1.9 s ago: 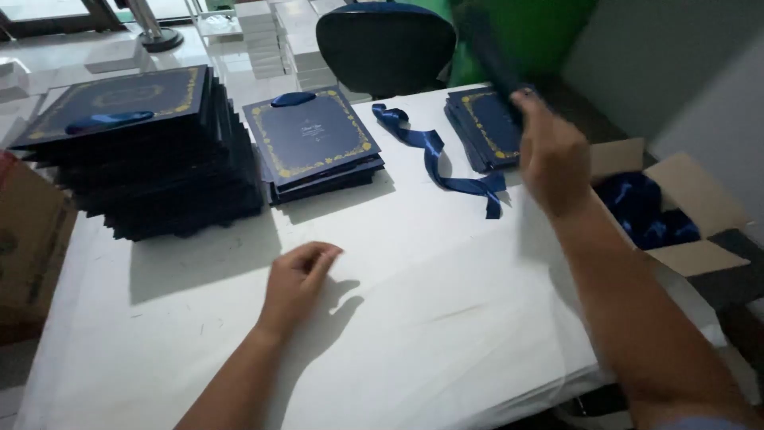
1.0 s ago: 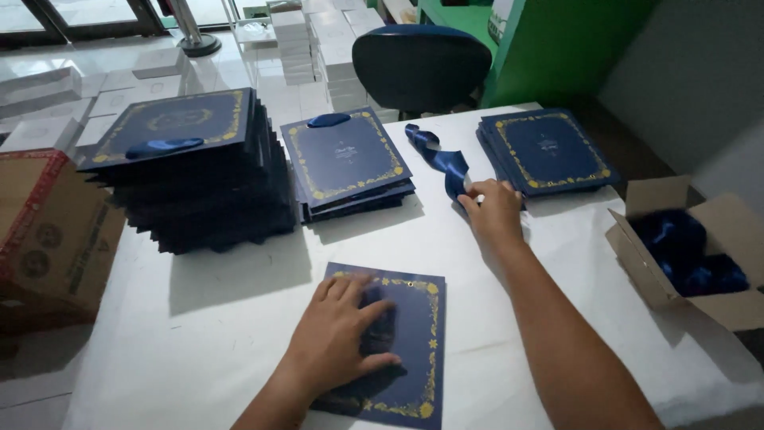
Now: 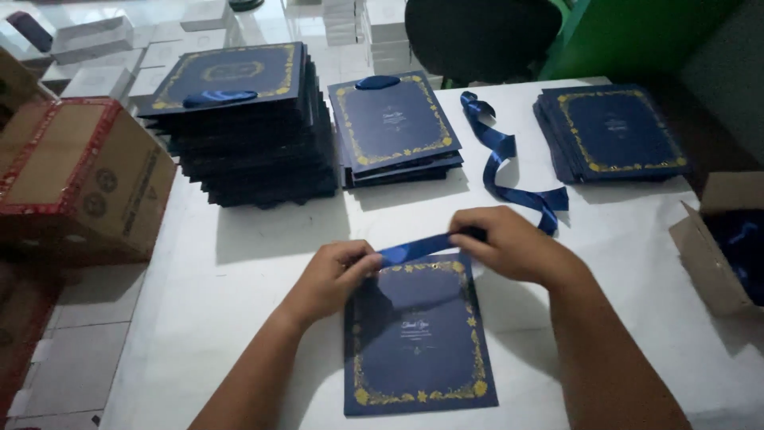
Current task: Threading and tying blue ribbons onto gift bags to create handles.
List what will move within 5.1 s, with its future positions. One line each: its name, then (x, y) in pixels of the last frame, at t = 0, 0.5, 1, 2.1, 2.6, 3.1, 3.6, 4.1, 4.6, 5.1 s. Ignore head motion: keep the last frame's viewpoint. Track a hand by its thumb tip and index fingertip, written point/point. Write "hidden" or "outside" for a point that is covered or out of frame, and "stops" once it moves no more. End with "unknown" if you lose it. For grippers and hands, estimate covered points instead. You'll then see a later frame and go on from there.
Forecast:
navy gift bag with gold border: (415, 332) (415, 332) (415, 332) (415, 332) (415, 332) (415, 332) (415, 332) (415, 332) (416, 347) (400, 363)
blue satin ribbon: (432, 244) (489, 237) (473, 243) (504, 268) (499, 261) (502, 265) (502, 264) (501, 249) (544, 245) (504, 253)
left hand: (385, 258)/(382, 272) (398, 264)/(391, 262) (377, 255)/(375, 262) (381, 255)/(386, 248) (377, 259)/(383, 253) (377, 262)/(384, 254) (381, 256)/(382, 253) (386, 264)/(391, 271) (415, 281)/(412, 257) (381, 293)/(380, 283)
right hand: (454, 242)/(446, 237) (411, 248)/(403, 209) (390, 264)/(384, 250) (392, 255)/(390, 255) (394, 258)/(386, 258) (389, 251)/(386, 252) (392, 252)/(393, 254) (388, 268)/(392, 271) (448, 241)/(454, 245) (401, 288)/(404, 291)

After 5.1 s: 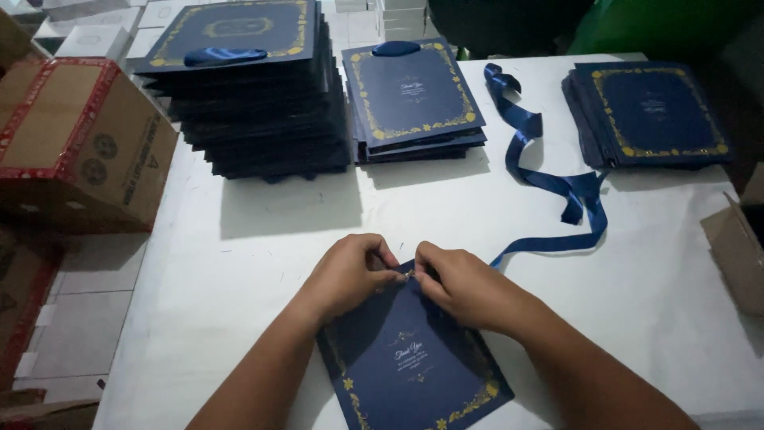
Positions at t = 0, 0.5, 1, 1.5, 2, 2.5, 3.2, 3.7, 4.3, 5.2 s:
navy gift bag with gold border: (413, 354) (400, 339) (402, 344) (408, 350) (409, 351) (409, 351) (407, 354) (400, 338) (399, 335) (375, 360)
blue satin ribbon: (537, 245) (529, 244) (528, 243) (529, 242) (527, 242) (527, 242) (523, 253) (434, 276) (403, 263) (434, 247)
left hand: (396, 280)/(395, 269) (379, 261)/(378, 255) (382, 262)/(386, 264) (384, 278)/(411, 242) (393, 282)/(413, 241) (392, 285)/(412, 234) (385, 271)/(396, 209) (335, 226)/(340, 197) (334, 212)/(331, 178) (429, 276)/(427, 257)
right hand: (418, 276)/(420, 279) (400, 265)/(410, 270) (401, 271)/(411, 276) (404, 277)/(410, 282) (404, 282)/(410, 282) (400, 280)/(406, 281) (398, 303)/(401, 265) (436, 293)/(420, 247) (382, 299)/(382, 240) (436, 243)/(433, 238)

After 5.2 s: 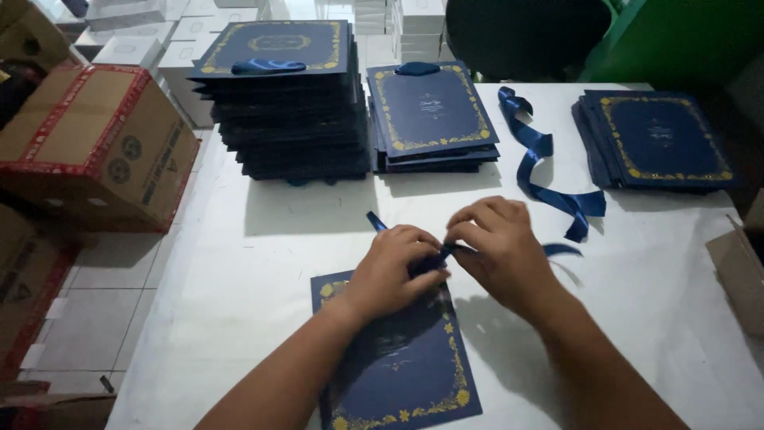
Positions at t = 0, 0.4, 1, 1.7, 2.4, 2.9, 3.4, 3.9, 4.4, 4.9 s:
navy gift bag with gold border: (392, 351) (393, 345) (451, 330) (463, 326) stops
blue satin ribbon: (449, 250) (357, 228) (400, 221) (421, 224) (498, 239) (514, 248) (517, 247) stops
left hand: (443, 277)/(441, 260) (319, 176)/(340, 178) (346, 188)/(357, 183) (402, 222)/(400, 223) (413, 225)/(419, 234) (412, 230)/(416, 227) (410, 234)/(416, 226) (404, 243)/(411, 238) (406, 231)/(410, 222) (408, 240)/(410, 245)
right hand: (452, 246)/(448, 241) (383, 278)/(395, 264) (453, 237)/(464, 264) (430, 224)/(428, 213) (416, 241)/(414, 228) (415, 238)/(414, 224) (419, 233)/(418, 230) (418, 239)/(414, 243) (417, 228)/(416, 233) (414, 237)/(415, 240)

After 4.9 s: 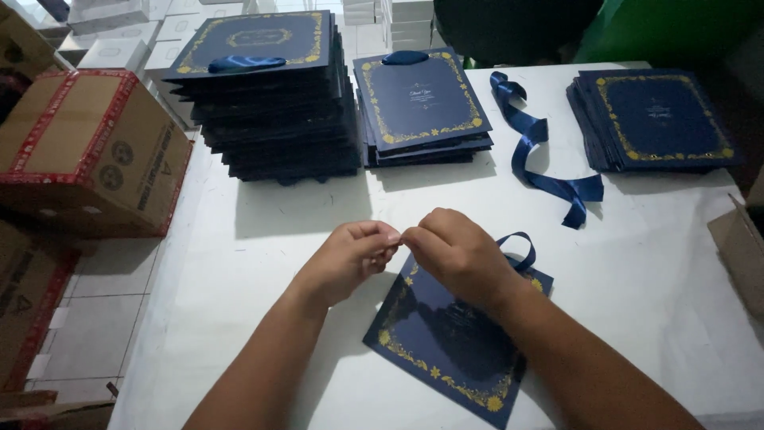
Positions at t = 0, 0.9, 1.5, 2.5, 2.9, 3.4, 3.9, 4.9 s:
navy gift bag with gold border: (458, 326) (437, 309) (425, 321) (425, 322) (429, 321) (429, 321) (434, 321) (423, 322)
blue satin ribbon: (516, 236) (458, 194) (452, 193) (455, 195) (438, 200) (437, 200) (432, 205) (393, 270)
left hand: (399, 237)/(402, 242) (403, 248)/(382, 236) (390, 238)/(387, 240) (379, 228)/(394, 235) (383, 279)/(401, 249) (380, 279)/(398, 250) (386, 284)/(402, 246) (327, 220)/(317, 209)
right hand: (405, 235)/(406, 238) (407, 249)/(411, 247) (404, 256)/(407, 254) (400, 257)/(404, 257) (390, 280)/(393, 278) (392, 280)/(396, 280) (388, 285)/(390, 281) (433, 189)/(425, 186)

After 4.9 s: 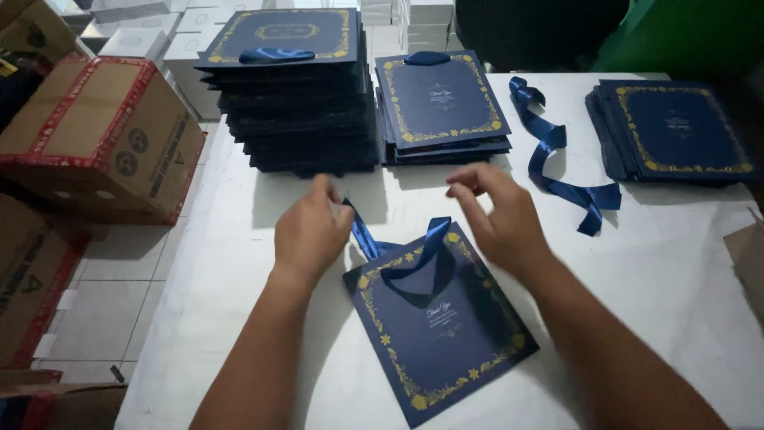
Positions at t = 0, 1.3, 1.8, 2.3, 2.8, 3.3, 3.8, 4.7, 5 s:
navy gift bag with gold border: (439, 317) (425, 347) (422, 343) (423, 344) (426, 343) (425, 345) (424, 346) (407, 337) (434, 337)
left hand: (346, 213)/(337, 201) (386, 224)/(380, 225) (386, 241)/(359, 251) (382, 249)/(366, 254) (378, 231)/(369, 237) (384, 203)/(367, 204) (382, 182)/(380, 181) (368, 177)/(380, 185) (397, 190)/(404, 196)
right hand: (456, 186)/(447, 183) (431, 210)/(436, 220) (425, 242)/(451, 246) (427, 250)/(437, 253) (423, 219)/(433, 224) (437, 195)/(448, 196) (422, 192)/(426, 185) (414, 201)/(409, 200) (411, 190)/(402, 191)

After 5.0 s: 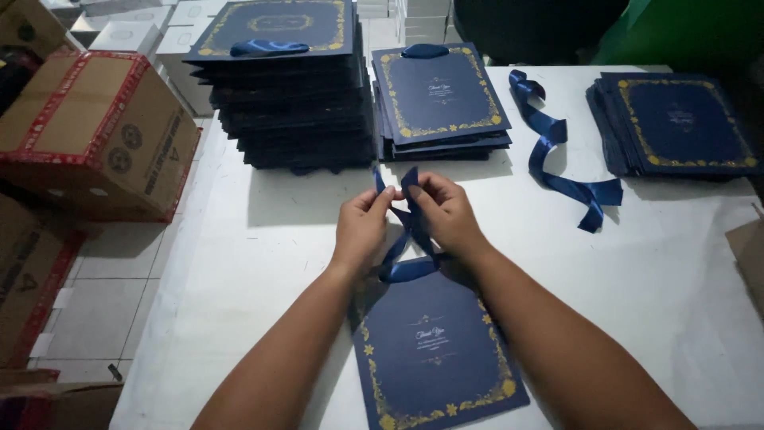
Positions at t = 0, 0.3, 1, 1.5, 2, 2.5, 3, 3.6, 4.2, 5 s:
navy gift bag with gold border: (432, 339) (434, 340) (433, 340) (433, 340) (433, 340) (433, 340) (433, 340) (433, 340) (426, 336) (421, 320)
blue satin ribbon: (408, 270) (411, 270) (411, 270) (410, 269) (414, 244) (415, 246) (417, 242) (416, 249) (397, 244) (400, 231)
left hand: (394, 190)/(402, 195) (390, 177)/(383, 180) (368, 189)/(360, 154) (369, 184)/(342, 138) (400, 188)/(399, 181) (406, 188)/(404, 189) (392, 184)/(398, 176) (406, 202)/(409, 190) (380, 173)/(389, 168) (363, 163)/(371, 156)
right hand: (409, 190)/(399, 190) (418, 186)/(412, 183) (409, 196)/(404, 197) (401, 207)/(394, 211) (403, 193)/(401, 198) (400, 196)/(403, 176) (411, 192)/(407, 192) (403, 203)/(403, 201) (398, 207)/(409, 202) (402, 213)/(408, 206)

